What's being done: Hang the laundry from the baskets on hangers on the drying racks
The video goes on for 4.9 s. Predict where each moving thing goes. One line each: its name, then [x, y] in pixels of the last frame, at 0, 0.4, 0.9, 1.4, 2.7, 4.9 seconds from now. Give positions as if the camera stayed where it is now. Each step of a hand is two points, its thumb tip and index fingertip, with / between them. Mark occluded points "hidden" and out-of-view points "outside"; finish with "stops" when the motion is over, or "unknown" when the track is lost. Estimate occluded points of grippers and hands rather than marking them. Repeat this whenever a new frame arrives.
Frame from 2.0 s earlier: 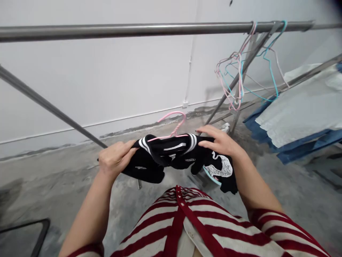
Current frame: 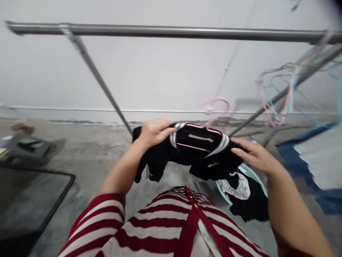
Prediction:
black cardigan with white-striped collar: [187, 153] [192, 161] [192, 165] [184, 154] [143, 131] [134, 111]
pink hanger: [206, 126] [208, 121] [205, 128] [183, 112] [108, 58] hidden
black top with white lace collar: [243, 194] [243, 194] [243, 194] [243, 194] hidden [237, 186]
left hand: [172, 126]/[170, 124] [146, 123]/[143, 112] [148, 124]/[152, 125] [149, 144]/[149, 138] [140, 162]/[142, 162] unknown
right hand: [235, 149]/[230, 142] [230, 144]/[229, 141] [223, 151]/[221, 148] [194, 140]/[196, 142] [118, 95]/[123, 100] [261, 177]/[253, 177]

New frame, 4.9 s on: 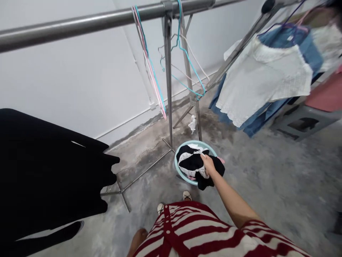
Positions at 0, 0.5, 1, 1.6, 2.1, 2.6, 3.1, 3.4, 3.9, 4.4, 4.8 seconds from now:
black top with white lace collar: [198, 164] [170, 200] [98, 226] [129, 206] [132, 211] [97, 251] [95, 252] [87, 244] [116, 189] [109, 196] [129, 205]
turquoise hanger: [152, 68] [152, 68] [152, 68] [152, 68] [152, 68] [154, 82] [166, 75] [202, 146] [174, 210] [169, 180] [123, 173]
right hand: [201, 154]/[198, 155] [134, 245]/[146, 227] [113, 225]/[118, 220] [146, 193]/[132, 190] [168, 190]/[161, 183] [158, 82]/[158, 83] [168, 93]/[171, 97] [201, 146]/[204, 139] [179, 203]/[176, 196] [173, 182]/[174, 175] [117, 178]/[129, 170]

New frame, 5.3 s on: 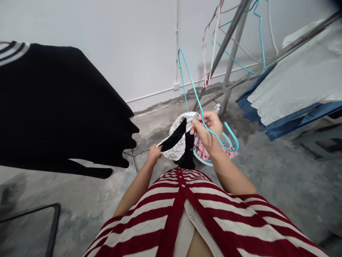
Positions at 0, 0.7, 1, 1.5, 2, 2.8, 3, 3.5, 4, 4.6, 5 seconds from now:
black top with white lace collar: [179, 139] [176, 137] [166, 131] [170, 139] [168, 139] [169, 136] [175, 140] [185, 135] [193, 132] [198, 145] [195, 150]
turquoise hanger: [199, 111] [189, 133] [195, 129] [198, 133] [218, 147] [198, 149] [194, 146] [219, 144] [228, 146] [222, 145] [217, 145]
left hand: [162, 144]/[161, 144] [178, 114]/[179, 114] [145, 115]/[146, 108] [149, 118]/[150, 117] [159, 117]/[160, 116] [161, 115]/[162, 114] [175, 131]/[178, 130] [167, 125]/[166, 115] [178, 117]/[175, 103] [203, 132]/[203, 126] [204, 140]/[196, 137]
right hand: [193, 120]/[200, 120] [185, 143]/[189, 141] [192, 136]/[194, 136] [197, 141]/[200, 142] [213, 147]/[211, 149] [197, 148]/[193, 151] [190, 143]/[186, 144] [221, 144]/[218, 141] [231, 145]/[229, 141] [222, 144]/[219, 143] [212, 142]/[209, 140]

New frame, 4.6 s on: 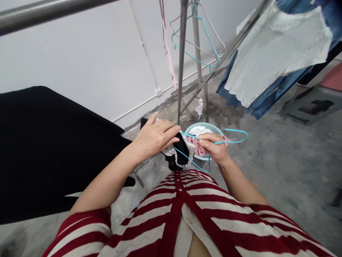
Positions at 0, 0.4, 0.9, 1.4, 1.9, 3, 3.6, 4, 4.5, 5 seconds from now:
black top with white lace collar: [176, 150] [174, 155] [150, 151] [150, 150] [160, 149] [169, 144] [176, 152] [176, 158] [182, 151] [139, 128]
turquoise hanger: [199, 143] [193, 145] [171, 128] [141, 127] [140, 134] [130, 128] [161, 136] [174, 142] [184, 112] [101, 83]
left hand: [175, 137]/[175, 131] [180, 143]/[175, 142] [150, 130]/[153, 126] [119, 138]/[123, 134] [133, 140]/[137, 136] [127, 135]/[128, 130] [159, 144]/[161, 137] [150, 147]/[149, 132] [102, 140]/[105, 137] [119, 181]/[125, 180]
right hand: [199, 142]/[196, 141] [189, 142]/[187, 141] [188, 144]/[189, 138] [176, 127]/[177, 129] [188, 125]/[190, 123] [222, 125]/[218, 124] [216, 152]/[212, 150] [229, 172]/[228, 170] [204, 145]/[207, 145] [85, 127]/[100, 122]

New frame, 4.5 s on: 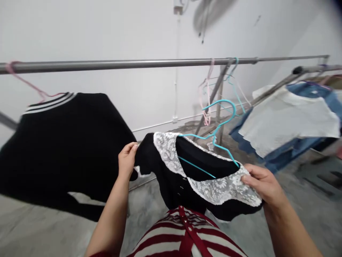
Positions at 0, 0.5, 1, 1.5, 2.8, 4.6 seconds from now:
black top with white lace collar: [195, 182] [141, 150] [112, 143] [133, 134] stops
turquoise hanger: [211, 143] [145, 104] [119, 99] [117, 91] stops
pink garment with black dashes: [238, 181] [238, 181] [238, 181] [238, 181] [223, 177] [203, 156]
left hand: [135, 146]/[136, 145] [129, 194]/[131, 195] [115, 208]/[118, 211] [139, 201]/[141, 205] [192, 200]/[187, 205] [176, 141]/[176, 139]
right hand: [238, 177]/[238, 179] [146, 132]/[153, 132] [108, 121]/[116, 123] [156, 184]/[157, 184] [219, 187]/[223, 188] unknown

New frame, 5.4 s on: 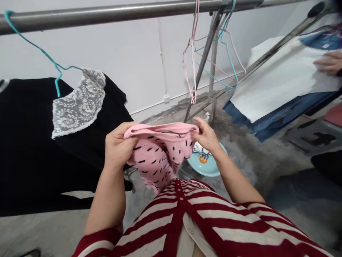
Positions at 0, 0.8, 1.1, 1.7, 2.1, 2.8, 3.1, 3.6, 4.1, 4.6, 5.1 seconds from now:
pink garment with black dashes: [160, 151] [177, 148] [200, 145] [223, 155] [212, 152] [209, 155] [207, 159] [191, 162] [185, 169] [178, 175] [179, 175]
left hand: [142, 132]/[142, 128] [150, 123]/[153, 129] [183, 165]/[184, 153] [202, 163]/[203, 154] [178, 138]/[179, 135] [191, 145]/[187, 141] [173, 143]/[172, 137] [161, 146]/[162, 145] [157, 156]/[156, 153] [160, 163]/[158, 161] [158, 167]/[159, 162]
right hand: [192, 133]/[191, 123] [210, 118]/[207, 120] [209, 107]/[206, 117] [283, 115]/[259, 123] [266, 110]/[263, 120] [233, 124]/[235, 128] [226, 136]/[225, 139] [198, 146]/[199, 149] [200, 122]/[198, 124] [190, 70]/[191, 70] [191, 65]/[191, 66]

